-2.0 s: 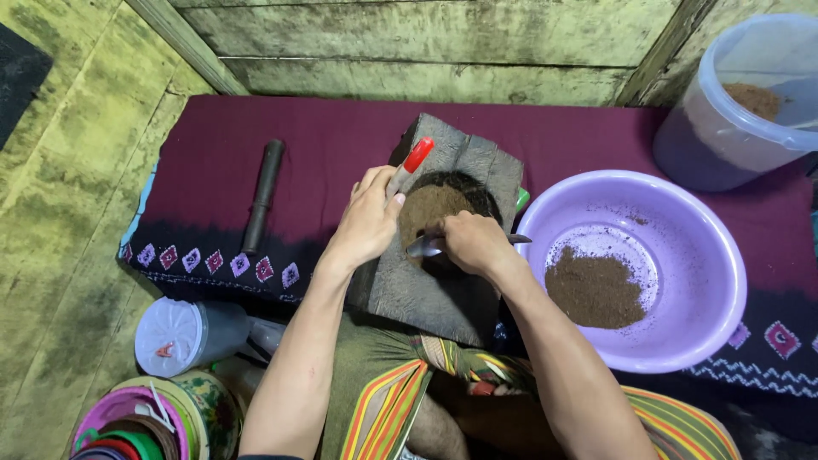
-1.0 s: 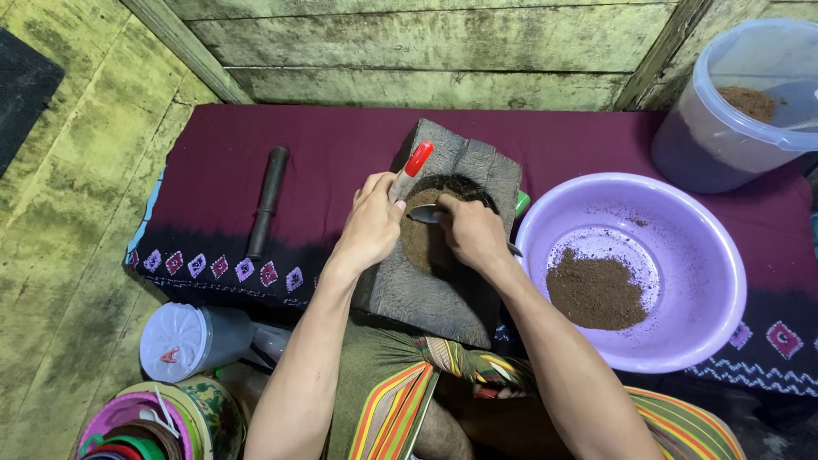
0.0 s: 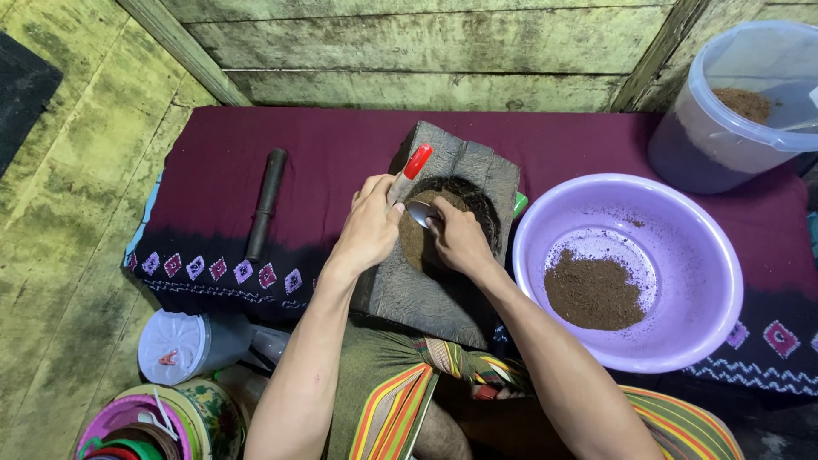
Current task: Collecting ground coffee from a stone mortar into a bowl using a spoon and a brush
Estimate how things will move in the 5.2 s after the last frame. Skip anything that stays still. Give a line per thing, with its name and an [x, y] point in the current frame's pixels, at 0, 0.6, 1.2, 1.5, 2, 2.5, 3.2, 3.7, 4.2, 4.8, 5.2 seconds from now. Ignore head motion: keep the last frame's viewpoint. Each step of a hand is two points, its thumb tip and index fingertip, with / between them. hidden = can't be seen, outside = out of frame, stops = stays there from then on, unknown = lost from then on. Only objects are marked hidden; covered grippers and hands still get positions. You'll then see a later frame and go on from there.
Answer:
metal spoon: [435, 224] [443, 219] [447, 235] [439, 215] [442, 245] [439, 233] [441, 219] [437, 215] [430, 241] [431, 227] [455, 254]
right hand: [427, 222]/[428, 218] [445, 219]/[445, 219] [449, 230]/[437, 229] [440, 215]/[440, 208] [444, 239]/[442, 253] [442, 233]/[428, 232] [439, 220]/[441, 206] [434, 208]/[438, 203] [424, 240]/[417, 233] [429, 226]/[429, 222] [453, 255]/[459, 252]

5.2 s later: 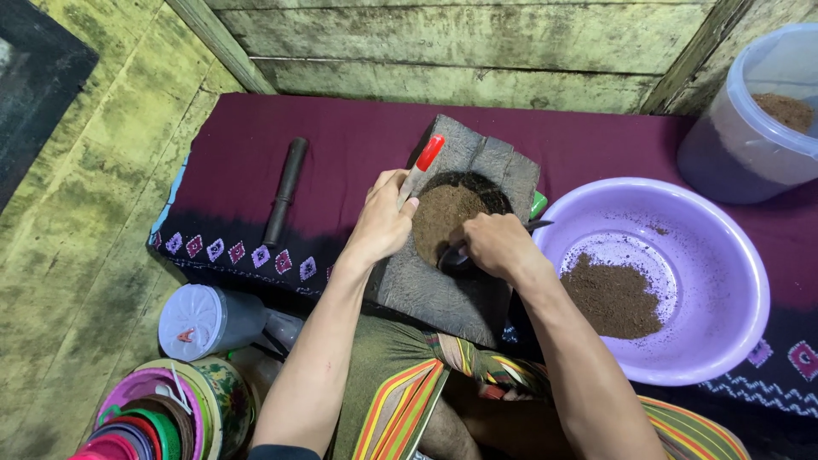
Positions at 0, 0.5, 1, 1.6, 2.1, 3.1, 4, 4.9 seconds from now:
metal spoon: [470, 249] [457, 238] [460, 214] [467, 238] [457, 239] [462, 227] [463, 228] [454, 225]
right hand: [468, 250]/[474, 248] [449, 239]/[455, 247] [466, 220]/[462, 205] [467, 234]/[461, 233] [444, 242]/[444, 243] [467, 231]/[458, 225] [469, 224]/[457, 228] [453, 221]/[439, 217]

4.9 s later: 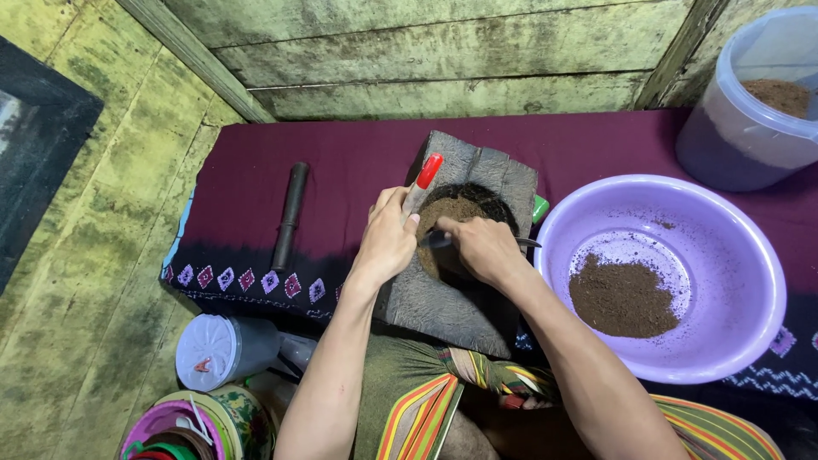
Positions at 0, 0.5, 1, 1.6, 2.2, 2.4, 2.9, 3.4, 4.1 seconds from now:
metal spoon: [454, 239] [452, 235] [465, 244] [468, 250] [480, 262] [471, 234] [479, 260] [477, 263] [470, 253]
right hand: [453, 235]/[439, 231] [454, 232]/[446, 232] [469, 238]/[455, 242] [470, 241]/[455, 248] [492, 245]/[490, 256] [481, 230]/[469, 226] [484, 241]/[481, 252] [482, 248]/[477, 258] [470, 238]/[463, 249]

